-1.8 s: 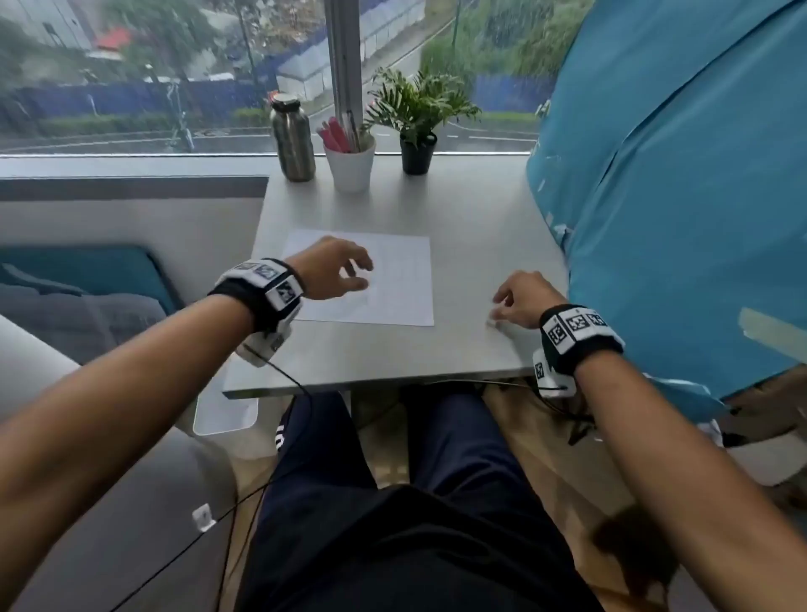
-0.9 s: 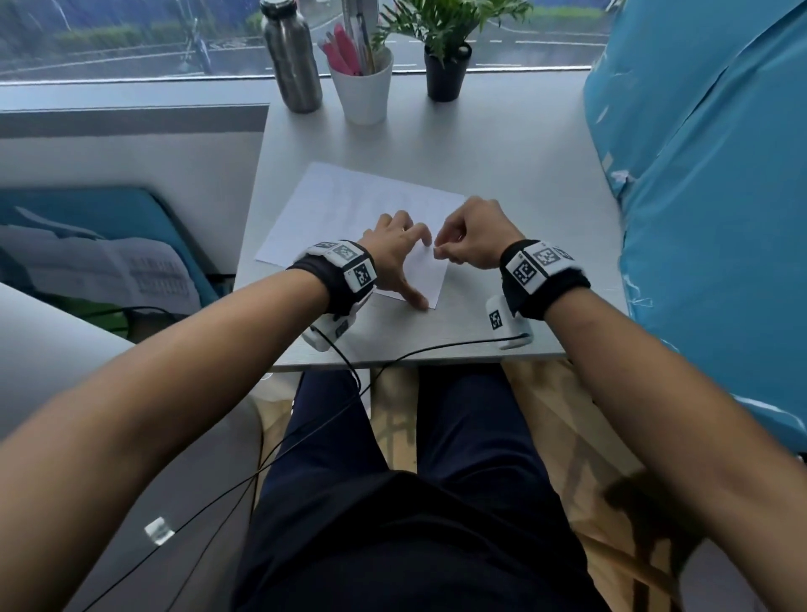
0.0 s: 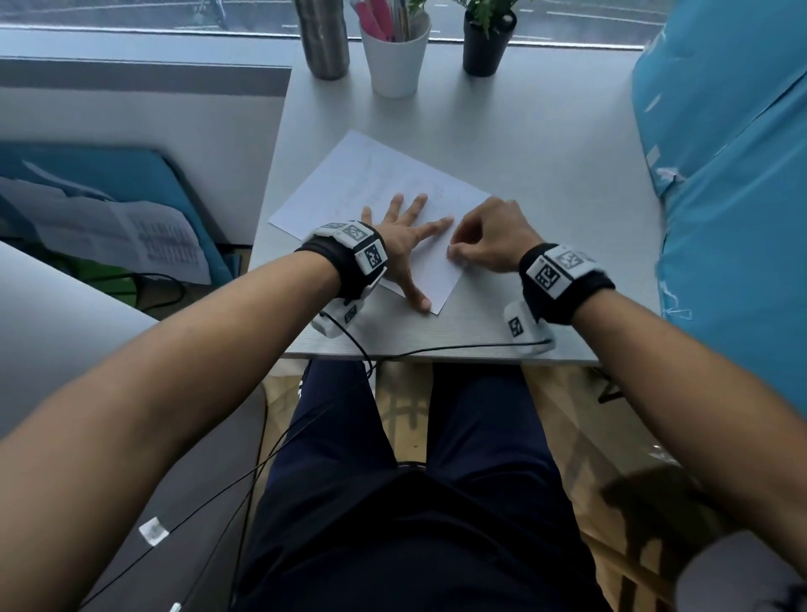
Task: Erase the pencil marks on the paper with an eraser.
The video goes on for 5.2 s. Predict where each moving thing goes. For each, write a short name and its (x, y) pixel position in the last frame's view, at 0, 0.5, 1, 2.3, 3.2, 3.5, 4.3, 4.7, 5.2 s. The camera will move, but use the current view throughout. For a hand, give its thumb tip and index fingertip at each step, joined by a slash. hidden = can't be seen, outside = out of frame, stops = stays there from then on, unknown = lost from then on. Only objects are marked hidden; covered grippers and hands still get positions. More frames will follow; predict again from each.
small white eraser: (451, 255) (430, 295) (468, 247) (466, 245) (452, 269) (503, 226) (471, 246) (490, 233) (493, 218)
left hand: (427, 315)/(449, 217) (422, 318)/(450, 220) (414, 325)/(450, 238) (434, 314)/(451, 233) (428, 315)/(459, 227) (445, 302)/(460, 236) (455, 296)/(469, 213) (453, 297)/(469, 214) (455, 292)/(465, 209)
right hand: (452, 251)/(453, 249) (436, 289)/(438, 290) (468, 245)/(470, 242) (468, 242)/(470, 240) (457, 264)/(457, 261) (505, 222)/(510, 220) (472, 244)/(476, 244) (491, 230)/(494, 229) (495, 214)/(501, 213)

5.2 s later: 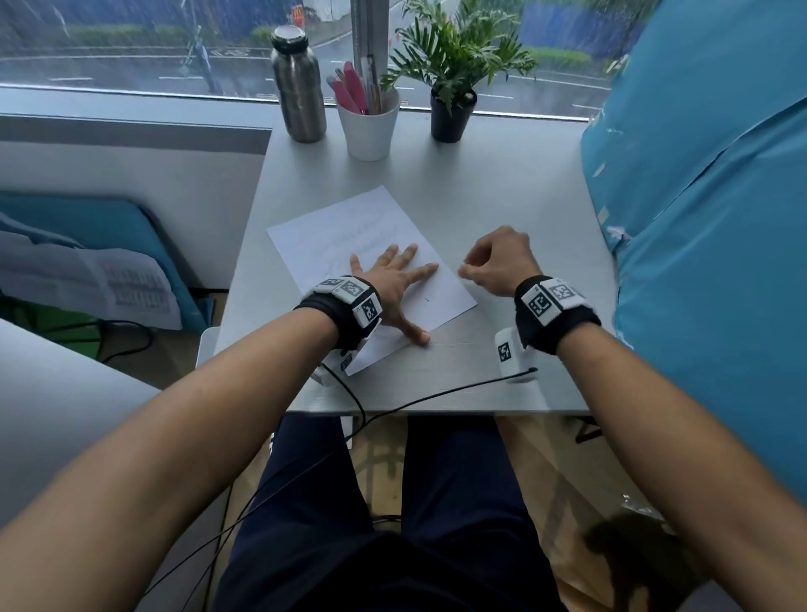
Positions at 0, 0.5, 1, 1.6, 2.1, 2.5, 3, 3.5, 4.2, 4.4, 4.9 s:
white sheet of paper: (367, 273) (368, 272) (366, 273) (366, 273) (369, 273) (368, 274) (369, 274) (374, 273) (382, 266) stops
small white eraser: (462, 273) (441, 278) (445, 277) (425, 287) (431, 275) (408, 304) (429, 282) (421, 289) (431, 274) (404, 309) (411, 299)
left hand: (427, 344)/(435, 264) (424, 337)/(434, 264) (425, 338)/(434, 265) (425, 337)/(432, 266) (400, 347)/(421, 266) (404, 348)/(421, 267) (405, 350)/(424, 266) (397, 353)/(418, 267) (409, 346)/(412, 268) (410, 358)/(409, 267) (413, 358)/(410, 268)
right hand: (463, 269)/(469, 268) (442, 276)/(443, 275) (443, 275)/(446, 273) (430, 279)/(431, 280) (430, 275)/(433, 275) (413, 298)/(416, 297) (429, 282)/(432, 281) (421, 287)/(423, 289) (432, 272)/(436, 271) (405, 306)/(411, 304) (410, 298)/(414, 295)

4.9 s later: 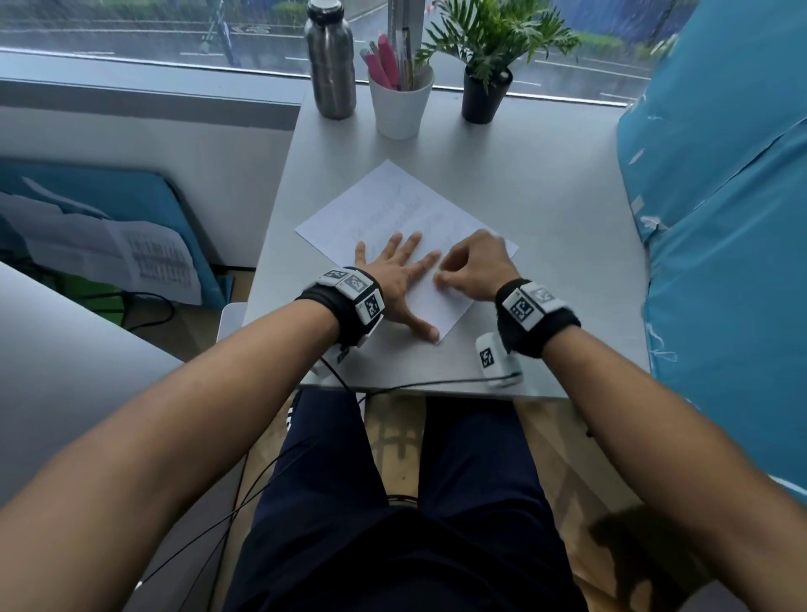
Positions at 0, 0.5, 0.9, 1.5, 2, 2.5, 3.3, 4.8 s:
white sheet of paper: (407, 245) (410, 246) (407, 251) (407, 249) (408, 250) (407, 251) (413, 261) (415, 262)
small white eraser: (438, 280) (445, 280) (459, 279) (432, 276) (412, 299) (413, 287) (453, 256) (456, 255)
left hand: (438, 339)/(437, 249) (441, 337)/(437, 248) (402, 312)/(428, 255) (397, 313)/(429, 239) (397, 314)/(427, 240) (398, 315)/(429, 242) (422, 325)/(439, 244) (420, 325)/(441, 238)
right hand: (437, 280)/(441, 277) (445, 279)/(448, 277) (464, 276)/(465, 275) (433, 275)/(436, 273) (418, 295)/(422, 293) (418, 286)/(423, 282) (454, 256)/(457, 253) (457, 257)/(461, 253)

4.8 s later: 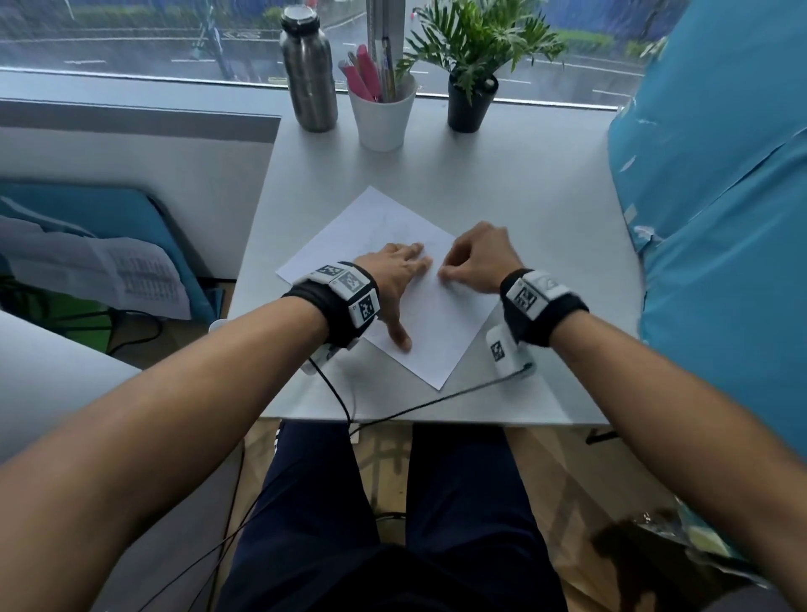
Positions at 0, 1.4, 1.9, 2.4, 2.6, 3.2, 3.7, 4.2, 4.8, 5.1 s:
white sheet of paper: (400, 281) (401, 265) (412, 277) (421, 286) stops
small white eraser: (443, 274) (458, 311) (430, 307) (384, 296) (385, 329) (380, 288) (392, 335) (387, 314) (442, 288) (442, 288)
left hand: (406, 348)/(427, 255) (339, 300)/(376, 222) (404, 346)/(363, 279) (372, 353)/(384, 252) (371, 353)/(385, 253) (372, 351)/(386, 251) (369, 353)/(391, 257) (370, 353)/(392, 257) (367, 316)/(363, 249) (402, 392)/(416, 336)
right hand: (443, 276)/(448, 271) (458, 306)/(462, 303) (432, 304)/(435, 303) (391, 298)/(389, 297) (392, 331)/(389, 327) (383, 290)/(385, 288) (398, 335)/(395, 330) (393, 316)/(391, 310) (444, 291)/(447, 288) (442, 291)/(444, 289)

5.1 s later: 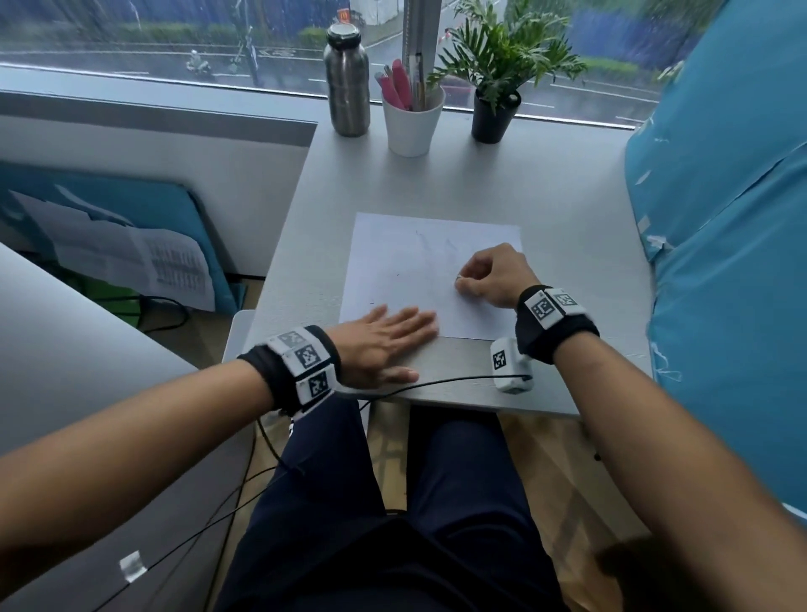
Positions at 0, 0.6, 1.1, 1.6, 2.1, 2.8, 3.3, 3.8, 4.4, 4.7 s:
small white eraser: (459, 281) (458, 280) (440, 293) (427, 316) (428, 307) (440, 274) (436, 270) (462, 264) (464, 266) (432, 254)
left hand: (417, 373)/(433, 323) (411, 321)/(408, 270) (417, 334)/(432, 255) (418, 336)/(431, 255) (418, 338)/(432, 257) (415, 339)/(434, 253) (415, 341)/(429, 248) (417, 337)/(420, 244) (438, 326)/(436, 252) (429, 326)/(417, 231)
right hand: (459, 284)/(461, 283) (460, 283)/(462, 281) (444, 292)/(446, 289) (433, 313)/(432, 309) (432, 305)/(433, 301) (439, 276)/(441, 274) (434, 273)/(437, 272) (461, 264)/(463, 262) (466, 268)/(470, 266) (434, 258)/(434, 252)

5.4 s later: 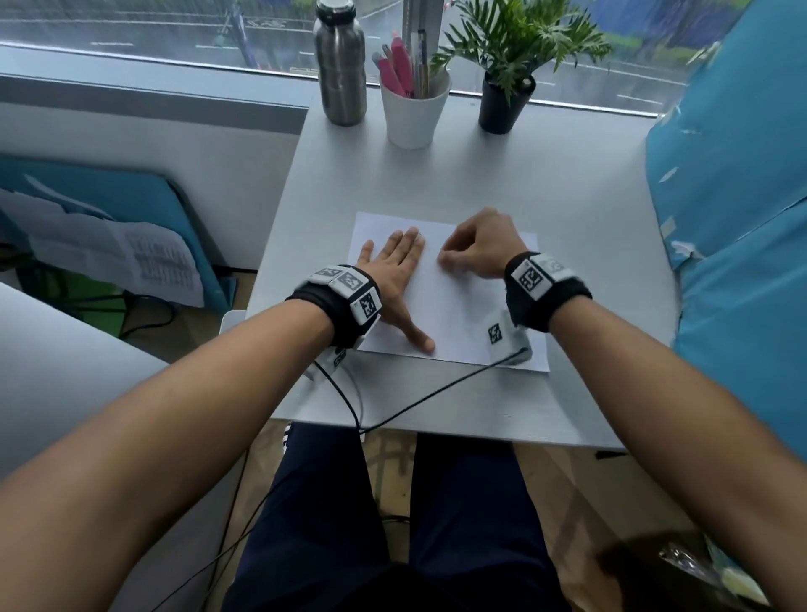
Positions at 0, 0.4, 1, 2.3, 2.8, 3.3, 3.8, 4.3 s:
small white eraser: (441, 259) (424, 296) (431, 275) (427, 233) (432, 262) (486, 280) stops
left hand: (435, 347)/(418, 235) (434, 348)/(419, 235) (429, 354)/(417, 234) (428, 355)/(416, 232) (427, 355)/(415, 234) (435, 300)/(397, 225) (431, 288)/(391, 227) (407, 270)/(373, 219)
right hand: (443, 258)/(442, 254) (429, 292)/(429, 288) (436, 274)/(436, 271) (432, 235)/(431, 230) (435, 264)/(435, 259) (489, 282)/(490, 278) stops

